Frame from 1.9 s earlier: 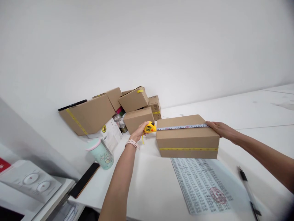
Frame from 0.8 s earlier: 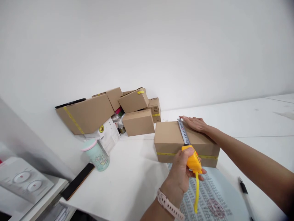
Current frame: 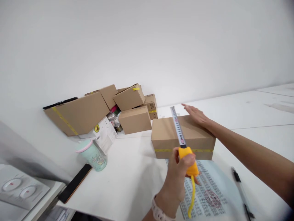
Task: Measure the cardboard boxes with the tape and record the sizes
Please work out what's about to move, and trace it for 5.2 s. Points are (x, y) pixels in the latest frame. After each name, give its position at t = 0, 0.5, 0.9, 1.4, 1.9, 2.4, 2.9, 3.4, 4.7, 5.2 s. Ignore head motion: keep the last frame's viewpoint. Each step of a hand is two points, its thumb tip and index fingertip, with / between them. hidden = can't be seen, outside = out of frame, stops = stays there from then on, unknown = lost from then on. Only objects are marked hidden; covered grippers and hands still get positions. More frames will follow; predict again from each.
cardboard box with yellow tape stripe: (183, 137) (182, 135) (181, 126) (179, 124) (178, 124) (179, 125) (180, 136) stops
yellow tape measure: (188, 161) (153, 151) (158, 143) (184, 166) (188, 168) (188, 169) (175, 190) outside (170, 126) (170, 126)
black and clear pen: (242, 193) (242, 193) (242, 193) (242, 193) (242, 193) (242, 193) (242, 193) (242, 193) (289, 216) (279, 214)
left hand: (193, 155)/(189, 153) (156, 147)/(153, 144) (165, 141)/(159, 135) (192, 165)/(185, 156) (198, 172)/(187, 159) (198, 174)/(185, 157) (187, 202)/(171, 170) outside/(191, 212) outside/(229, 216) outside/(223, 215)
right hand: (186, 107)/(182, 106) (209, 129)/(200, 123) (188, 108)/(190, 112) (187, 111)/(176, 106) (187, 111)/(175, 107) (186, 111)/(176, 108) (187, 142)/(185, 131) (234, 164)/(227, 174) (242, 193)/(246, 203) (222, 194)/(227, 198)

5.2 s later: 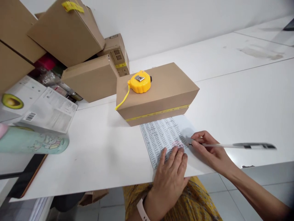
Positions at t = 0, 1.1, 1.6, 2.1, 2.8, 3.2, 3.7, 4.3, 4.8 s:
black and clear pen: (231, 145) (224, 146) (224, 146) (225, 146) stops
right hand: (191, 143)/(192, 143) (188, 146)/(196, 152) (189, 146)/(197, 153) (190, 145)/(198, 151) (190, 145)/(198, 152) stops

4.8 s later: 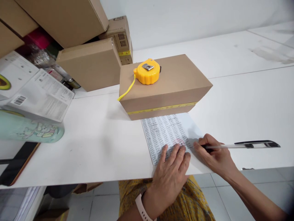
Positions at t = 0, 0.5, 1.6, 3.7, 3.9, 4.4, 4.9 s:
yellow tape measure: (148, 71) (148, 71) (146, 75) (109, 83) (114, 95) (172, 117) (173, 117)
black and clear pen: (235, 145) (237, 146) (219, 163) stops
left hand: (189, 173)/(189, 153) (190, 173)/(188, 153) (155, 82)/(143, 55) (100, 68)/(107, 75) (105, 92)/(115, 87) (201, 118)/(189, 113) (194, 107)/(187, 109)
right hand: (194, 142)/(202, 150) (194, 141)/(203, 149) (203, 132)/(196, 123) unknown

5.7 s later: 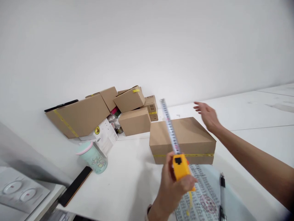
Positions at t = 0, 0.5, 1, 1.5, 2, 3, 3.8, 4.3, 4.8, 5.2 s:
cardboard box with yellow tape stripe: (182, 141) (183, 140) (184, 133) (184, 134) (184, 135) (183, 135) (177, 129) stops
yellow tape measure: (182, 170) (148, 156) (184, 190) (199, 194) (200, 198) (204, 208) (202, 210) (190, 200) (174, 174) (171, 171)
black and clear pen: (222, 196) (222, 196) (222, 196) (222, 196) (222, 196) (222, 196) (222, 196) (222, 196) (238, 213) outside
left hand: (193, 174)/(182, 156) (152, 153)/(149, 146) (191, 203)/(183, 169) (210, 203)/(199, 178) (217, 215)/(199, 180) outside/(205, 198) outside/(188, 176) (206, 220)/(168, 166) (174, 178)/(173, 158) outside/(221, 219)
right hand: (199, 104)/(193, 104) (210, 122)/(200, 120) (196, 113)/(192, 114) (194, 116)/(181, 112) (193, 117)/(180, 115) (191, 123)/(183, 117) (185, 130)/(184, 128) (186, 153)/(185, 151) (217, 183)/(217, 184) (250, 206)/(250, 198)

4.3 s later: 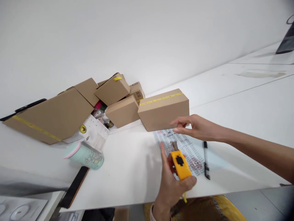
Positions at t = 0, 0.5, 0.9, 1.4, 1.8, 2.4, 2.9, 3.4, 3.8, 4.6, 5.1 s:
yellow tape measure: (181, 166) (167, 150) (164, 148) stops
black and clear pen: (206, 160) (218, 164) (272, 181) (256, 167) (259, 171) (260, 173) (257, 172) (257, 172) (256, 170) stops
left hand: (195, 177)/(160, 144) (167, 153)/(164, 136) (232, 218)/(206, 172) (217, 194)/(207, 174) (215, 194)/(207, 173) stops
right hand: (174, 128)/(172, 128) (201, 147)/(202, 147) (225, 155)/(225, 150) (209, 163)/(214, 169) (209, 162)/(220, 170) (210, 166)/(220, 173) (210, 166)/(219, 172) (210, 165)/(219, 172) (211, 165)/(220, 172) stops

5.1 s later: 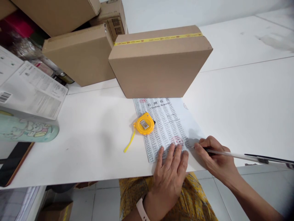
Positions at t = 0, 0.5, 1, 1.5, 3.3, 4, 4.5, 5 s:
cardboard box with yellow tape stripe: (159, 63) (159, 63) (159, 63) (159, 63) (159, 63) (178, 96) (214, 136) (214, 136)
yellow tape measure: (145, 125) (145, 125) (145, 125) (145, 125) (103, 79) (135, 150) outside (106, 151)
black and clear pen: (243, 157) (243, 155) (243, 155) (244, 156) (253, 166) stops
left hand: (185, 167)/(186, 152) (185, 168)/(186, 152) (186, 168)/(186, 152) (186, 168)/(186, 152) (97, 62)/(107, 65) (140, 164)/(125, 124) outside/(151, 152) (113, 168)/(105, 116)

